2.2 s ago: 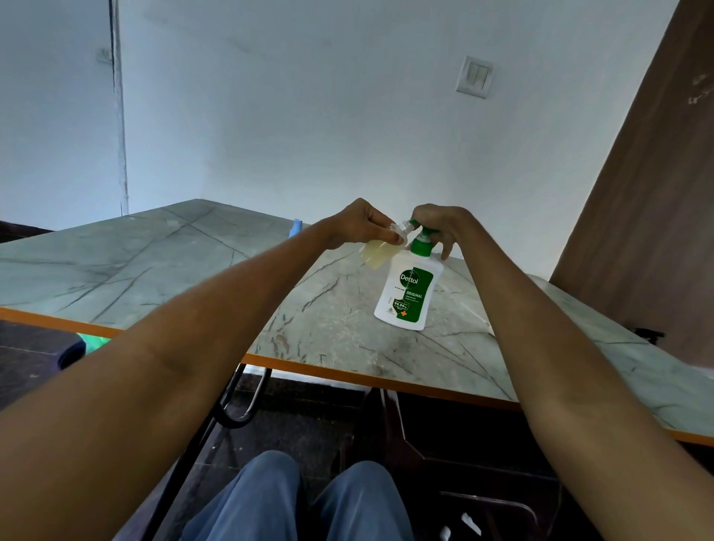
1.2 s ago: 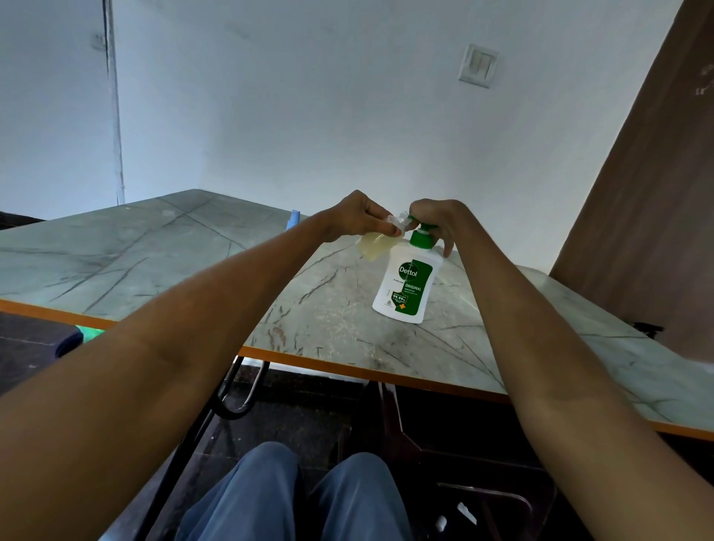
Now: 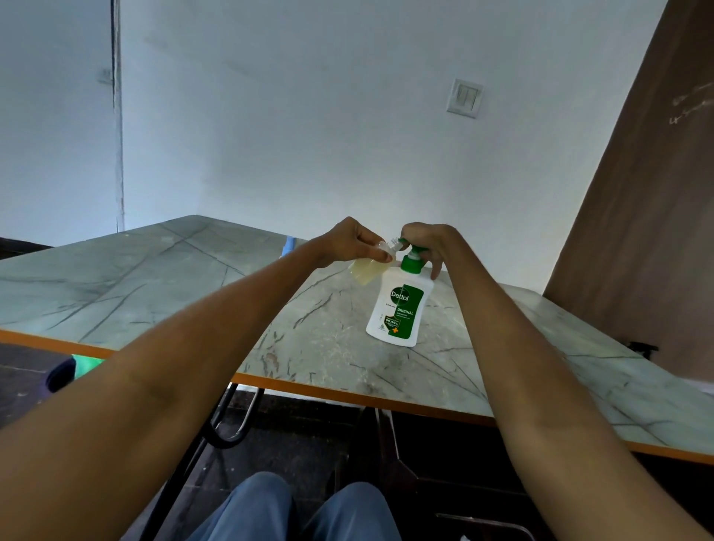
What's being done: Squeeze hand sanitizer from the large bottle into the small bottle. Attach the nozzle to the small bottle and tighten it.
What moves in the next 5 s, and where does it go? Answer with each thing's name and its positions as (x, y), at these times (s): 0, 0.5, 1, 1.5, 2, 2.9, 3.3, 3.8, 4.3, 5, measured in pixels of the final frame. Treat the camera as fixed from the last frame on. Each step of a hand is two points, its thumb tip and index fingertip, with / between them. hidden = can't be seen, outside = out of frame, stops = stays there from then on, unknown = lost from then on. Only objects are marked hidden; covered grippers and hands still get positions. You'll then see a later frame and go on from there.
small clear bottle of yellowish liquid: (369, 265) (371, 267) (372, 265) (371, 266) (371, 266) (371, 266) (370, 268) (370, 267) (365, 277) (352, 314)
left hand: (387, 258)/(386, 249) (388, 257)/(387, 250) (391, 254)/(390, 247) (390, 257)/(389, 248) (390, 257)/(389, 249) (388, 257)/(387, 250) (386, 259)/(385, 251) (388, 258)/(386, 250) (377, 270)/(369, 256) (363, 306)/(352, 295)
right hand: (407, 243)/(401, 254) (408, 243)/(405, 248) (408, 241)/(402, 249) (408, 243)/(402, 256) (406, 245)/(401, 255) (405, 245)/(402, 252) (405, 248)/(404, 255) (411, 244)/(402, 255) (426, 226)/(420, 235) (495, 324)/(498, 328)

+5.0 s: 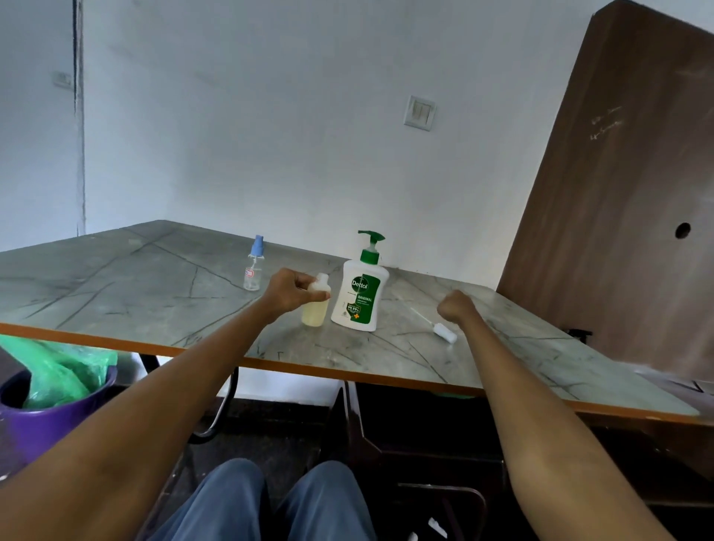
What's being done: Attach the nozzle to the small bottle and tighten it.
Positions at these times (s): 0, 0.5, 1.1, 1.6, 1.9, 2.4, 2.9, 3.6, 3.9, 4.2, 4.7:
small clear bottle of yellowish liquid: (317, 303) (316, 303) (294, 302) (283, 296) stops
white spray nozzle with dip tube: (442, 331) (442, 331) (383, 189) (321, 224) (311, 220) (291, 253) (286, 262) stops
left hand: (327, 295)/(317, 287) (324, 304)/(311, 291) (302, 303)/(288, 302) (289, 299)/(278, 292) stops
right hand: (445, 310)/(447, 313) (437, 331)/(446, 327) (372, 194)/(380, 183) (319, 239)/(309, 226) (310, 236)/(300, 223) (293, 260)/(284, 250) (295, 268)/(282, 260) (266, 261)/(297, 264) (293, 260)/(282, 250) (275, 257)/(293, 257) (278, 254)/(289, 254)

